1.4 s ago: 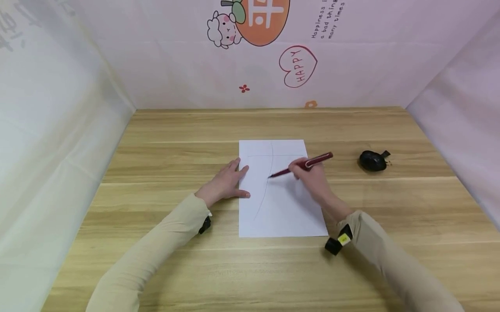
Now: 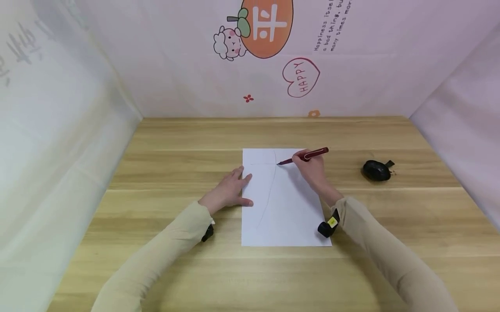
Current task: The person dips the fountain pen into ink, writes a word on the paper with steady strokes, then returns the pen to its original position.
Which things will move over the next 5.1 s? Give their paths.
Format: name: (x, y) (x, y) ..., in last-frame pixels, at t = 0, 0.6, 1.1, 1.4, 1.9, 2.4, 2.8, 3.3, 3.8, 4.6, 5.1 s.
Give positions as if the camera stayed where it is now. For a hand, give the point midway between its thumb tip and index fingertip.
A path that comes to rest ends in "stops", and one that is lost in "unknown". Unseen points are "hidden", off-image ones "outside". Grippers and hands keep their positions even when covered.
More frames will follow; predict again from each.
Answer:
dark red fountain pen: (303, 156) (306, 159) (309, 160) (309, 160) (310, 161) (311, 162) (312, 163) (315, 165) (317, 167) (321, 170) (324, 173)
right hand: (299, 157) (303, 160) (304, 161) (304, 161) (306, 163) (307, 164) (308, 165) (310, 167) (312, 169) (316, 172) (319, 175)

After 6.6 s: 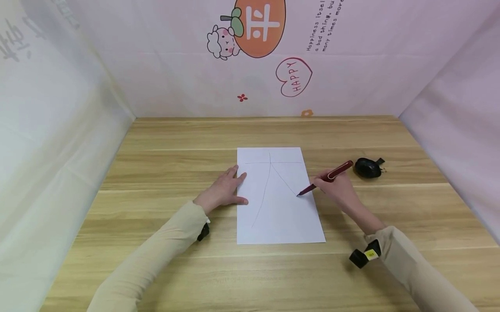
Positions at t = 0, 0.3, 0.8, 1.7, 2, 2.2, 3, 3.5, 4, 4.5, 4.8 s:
dark red fountain pen: (326, 179) (328, 180) (331, 183) (336, 188) (338, 191) (340, 192) (344, 195) (345, 196) (346, 196) (357, 186) (363, 183)
right hand: (320, 180) (322, 183) (325, 186) (331, 192) (332, 193) (335, 195) (339, 199) (341, 200) (341, 201) (346, 187) (351, 180)

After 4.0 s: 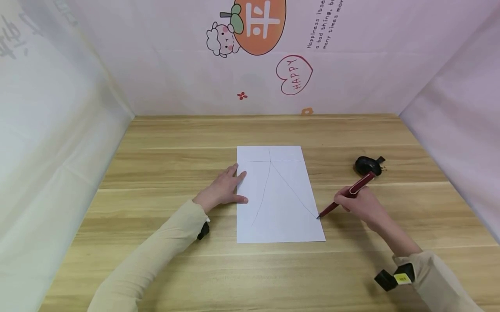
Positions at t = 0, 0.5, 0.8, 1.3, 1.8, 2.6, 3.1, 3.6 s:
dark red fountain pen: (346, 195) (358, 185) (364, 182) (357, 185) (352, 191) (368, 196) (396, 184) hidden
right hand: (341, 200) (346, 186) (352, 179) (346, 182) (351, 184) (369, 186) (396, 177) unknown

